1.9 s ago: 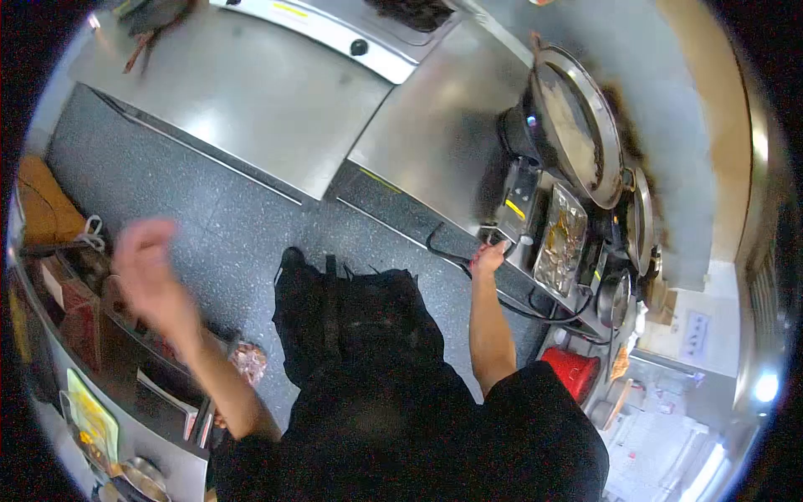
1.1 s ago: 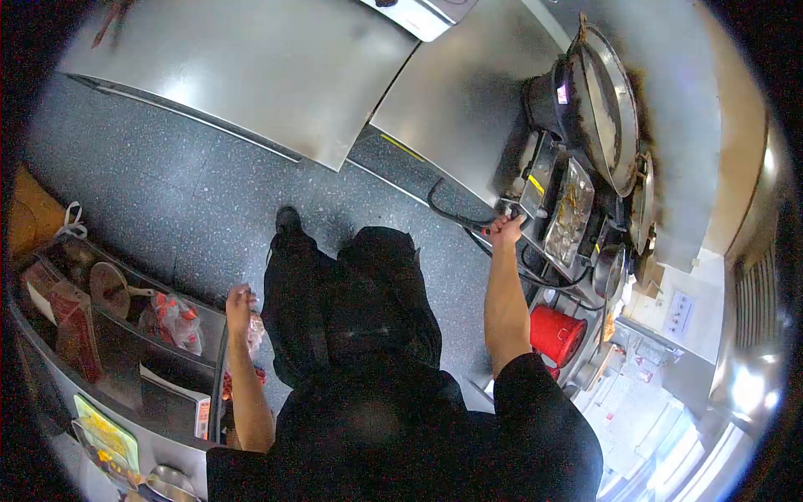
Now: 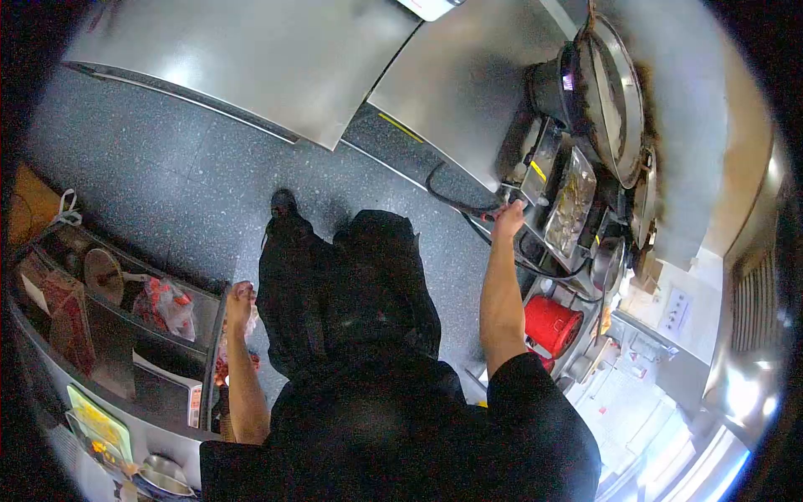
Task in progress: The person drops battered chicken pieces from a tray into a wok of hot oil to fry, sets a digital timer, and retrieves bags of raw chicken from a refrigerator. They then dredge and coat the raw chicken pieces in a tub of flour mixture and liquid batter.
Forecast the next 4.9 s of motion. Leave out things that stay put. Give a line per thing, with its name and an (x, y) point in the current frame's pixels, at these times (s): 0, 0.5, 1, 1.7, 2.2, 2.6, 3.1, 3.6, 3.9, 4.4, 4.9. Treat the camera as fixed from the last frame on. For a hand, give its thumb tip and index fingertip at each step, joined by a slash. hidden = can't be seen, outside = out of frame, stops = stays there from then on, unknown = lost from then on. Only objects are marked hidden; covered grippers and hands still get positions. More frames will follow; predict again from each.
left hand: (248, 286)/(249, 282) (249, 287)/(250, 285) (247, 284)/(247, 284) (249, 284)/(248, 285) (404, 239)/(395, 237) (531, 333)/(529, 326) (515, 305)/(515, 301) (600, 331)/(598, 328) (631, 291)/(629, 292) (638, 242)/(636, 242) (641, 312)/(643, 311)
right hand: (520, 200)/(506, 203) (519, 199)/(507, 205) (519, 199)/(507, 204) (504, 237)/(497, 241) (401, 377)/(398, 380) (477, 393)/(475, 392) (503, 386)/(498, 390) (532, 371)/(528, 373) (551, 357)/(547, 359) (583, 337)/(580, 339) (631, 330)/(630, 328)

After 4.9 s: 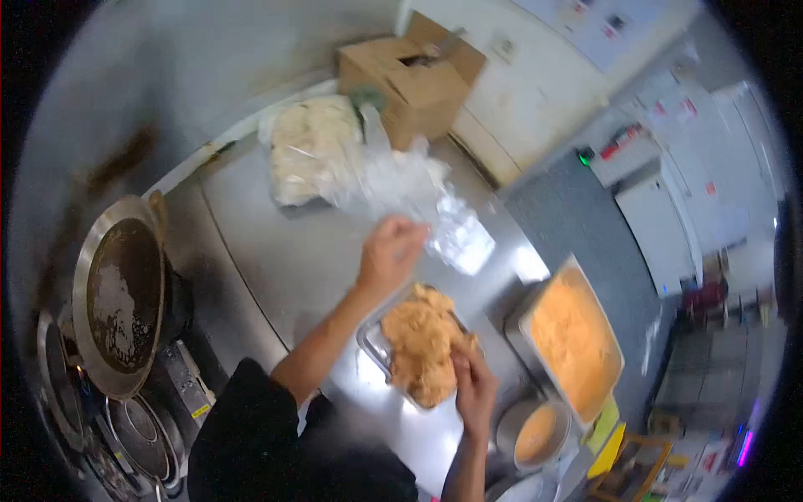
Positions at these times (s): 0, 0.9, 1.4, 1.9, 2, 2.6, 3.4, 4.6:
metal tray of battered chicken: (418, 346) (418, 346) (425, 357) (403, 425) (376, 471) outside outside outside
left hand: (420, 241)/(423, 231) (474, 474)/(477, 470) (368, 341)/(372, 334) (346, 458)/(346, 450) outside/(333, 497) outside outside outside
right hand: (462, 359)/(456, 352) (523, 419)/(509, 401) (465, 393)/(460, 393) (452, 434)/(463, 422) (437, 470)/(439, 458) (384, 487)/(380, 478) (387, 482)/(383, 474) (340, 494)/(328, 476)

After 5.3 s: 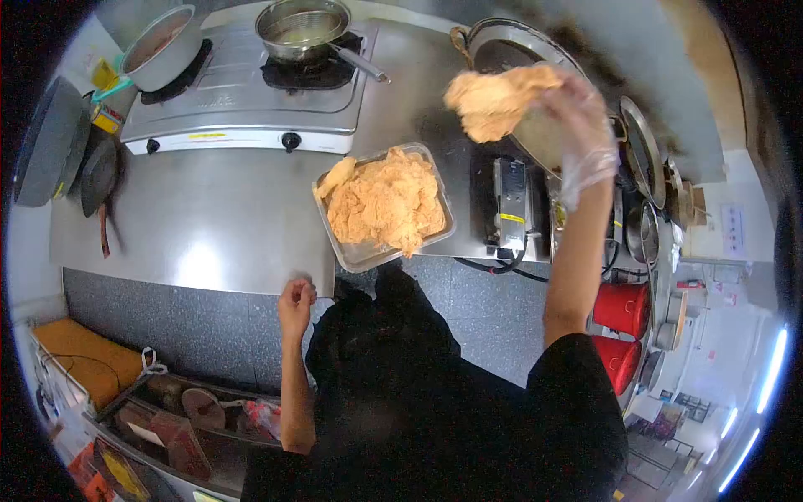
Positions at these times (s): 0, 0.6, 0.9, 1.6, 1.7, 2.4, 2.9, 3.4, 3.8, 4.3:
broad battered chicken piece: (497, 100) (537, 107) (537, 107) (537, 107) hidden hidden hidden hidden hidden hidden
battered chicken piece: hidden hidden hidden (455, 149) (525, 99) hidden hidden hidden hidden hidden
pair of long battered chicken pieces: hidden hidden hidden hidden hidden hidden (395, 173) (406, 175) (521, 136) (584, 134)
left hand: (306, 283)/(308, 286) (285, 303)/(286, 305) (288, 311)/(288, 313) (291, 320)/(292, 319) (293, 323)/(293, 322) (294, 337)/(294, 336) (293, 341)/(294, 342) (298, 336)/(298, 335) (302, 325)/(302, 325) (308, 329)/(309, 329)
right hand: (541, 92)/(540, 71) (553, 95)/(553, 92) (384, 184)/(393, 169) (474, 149)/(479, 136) (543, 95)/(544, 86) (401, 180)/(406, 161) (392, 156)/(396, 152) (408, 166)/(407, 155) (550, 101)/(547, 89) (596, 112)/(600, 110)

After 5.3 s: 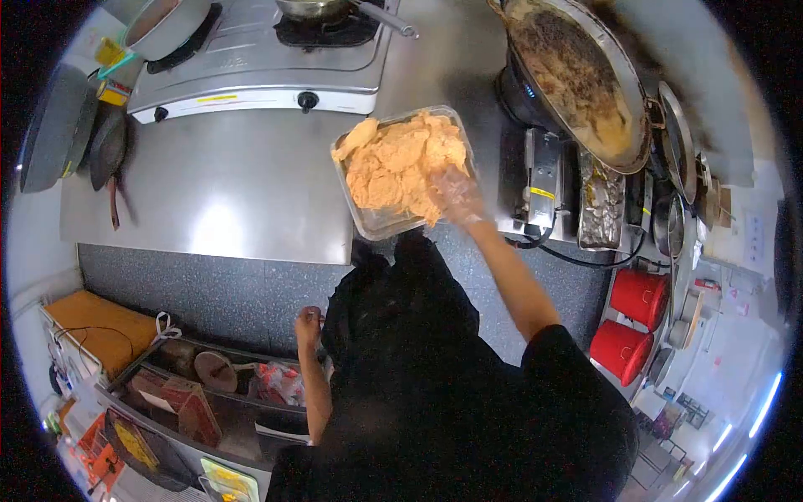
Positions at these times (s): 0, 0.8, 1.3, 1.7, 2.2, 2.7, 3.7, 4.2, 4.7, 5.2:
ragged handful of battered chicken: (439, 163) (438, 136) (554, 94) (581, 37) (553, 27) hidden hidden hidden hidden hidden
pair of rounded battered chicken pieces: hidden hidden hidden hidden hidden (409, 154) (375, 175) (528, 107) (606, 47) hidden
left hand: (316, 310)/(317, 311) (313, 314)/(315, 314) (320, 292)/(321, 293) (326, 300)/(327, 301) (328, 318)/(330, 320) (321, 332)/(326, 333) (324, 325)/(325, 325) (329, 309)/(333, 311) (343, 307)/(345, 310) (347, 314)/(349, 315)
right hand: (437, 195)/(440, 178) (427, 125)/(434, 116) (582, 52)/(580, 38) (595, 4)/(599, 4) outside (398, 132)/(411, 135) (374, 170)/(374, 167) (549, 78)/(557, 67) (615, 30)/(614, 25) (608, 20)/(606, 14)

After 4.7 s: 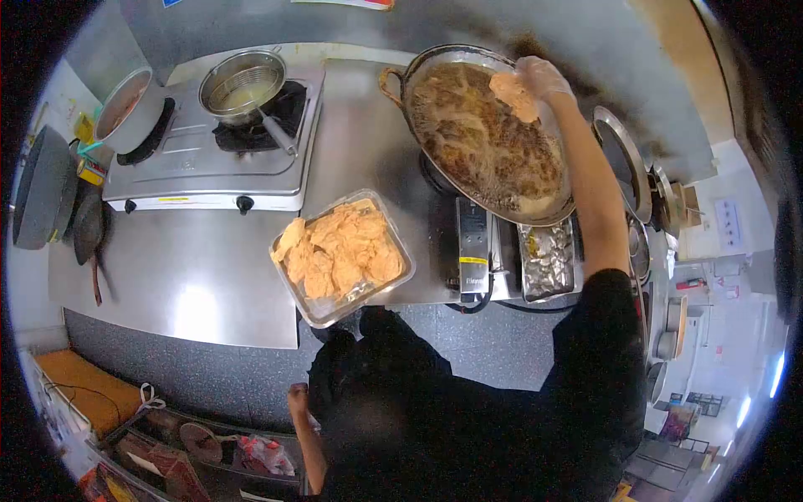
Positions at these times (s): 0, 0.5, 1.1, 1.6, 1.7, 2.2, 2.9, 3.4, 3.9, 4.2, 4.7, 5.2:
handful of battered chicken pieces: hidden hidden (332, 236) (318, 233) (315, 231) (320, 259) (314, 268) (358, 244) (538, 98) (526, 112) hidden hidden
left hand: (302, 384)/(304, 386) (307, 390)/(309, 391) (294, 409)/(298, 408) (294, 398)/(297, 397) (289, 396)/(292, 396) (280, 398)/(282, 398) (284, 397)/(286, 398) (290, 386)/(293, 387) (306, 375)/(309, 374) (312, 382)/(315, 382) (302, 380)/(303, 380) (285, 397)/(288, 395)
right hand: (521, 74)/(521, 68) (488, 74)/(489, 66) (312, 223)/(317, 220) (316, 223)/(320, 219) (320, 217)/(325, 214) (318, 255)/(321, 245) (315, 277)/(307, 258) (385, 220)/(376, 190) (552, 78)/(549, 68) (536, 97)/(534, 94) (561, 122)/(567, 110) (362, 242)/(365, 222)

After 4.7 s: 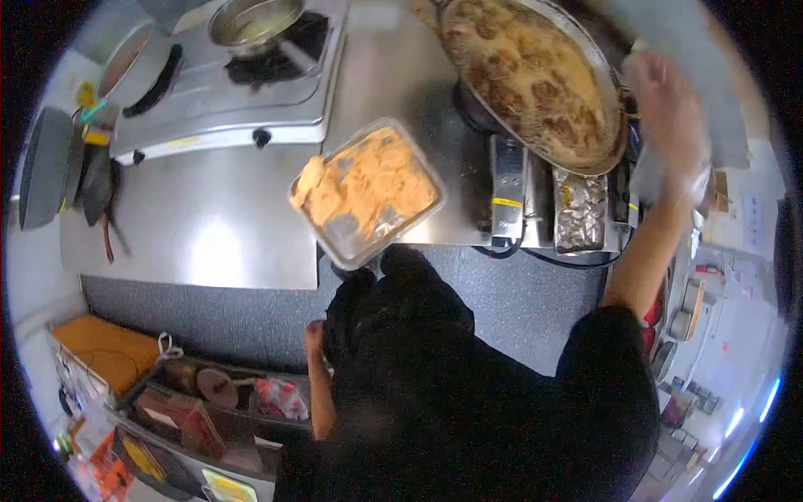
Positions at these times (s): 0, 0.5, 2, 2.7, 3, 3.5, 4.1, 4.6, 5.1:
clump of battered chicken: hidden (402, 187) (392, 201) (530, 64) (499, 67) (515, 99) stops
small battered chicken pieces: hidden hidden hidden (385, 174) (385, 174) (385, 174) (374, 173) (349, 182) (342, 200)
left hand: (321, 322)/(322, 321) (304, 340)/(306, 338) (307, 338)/(312, 336) (309, 324)/(310, 322) (309, 331)/(310, 330) (310, 334)/(312, 333) (302, 349)/(305, 347) (314, 350)/(317, 350) (303, 333)/(309, 333)
right hand: (628, 69)/(631, 59) (391, 177)/(395, 156) (386, 195)/(379, 186) (543, 41)/(536, 21) (510, 48)/(501, 30) (524, 87)/(528, 77) (371, 165)/(364, 151) (361, 190)/(336, 181) (354, 214)/(347, 201)

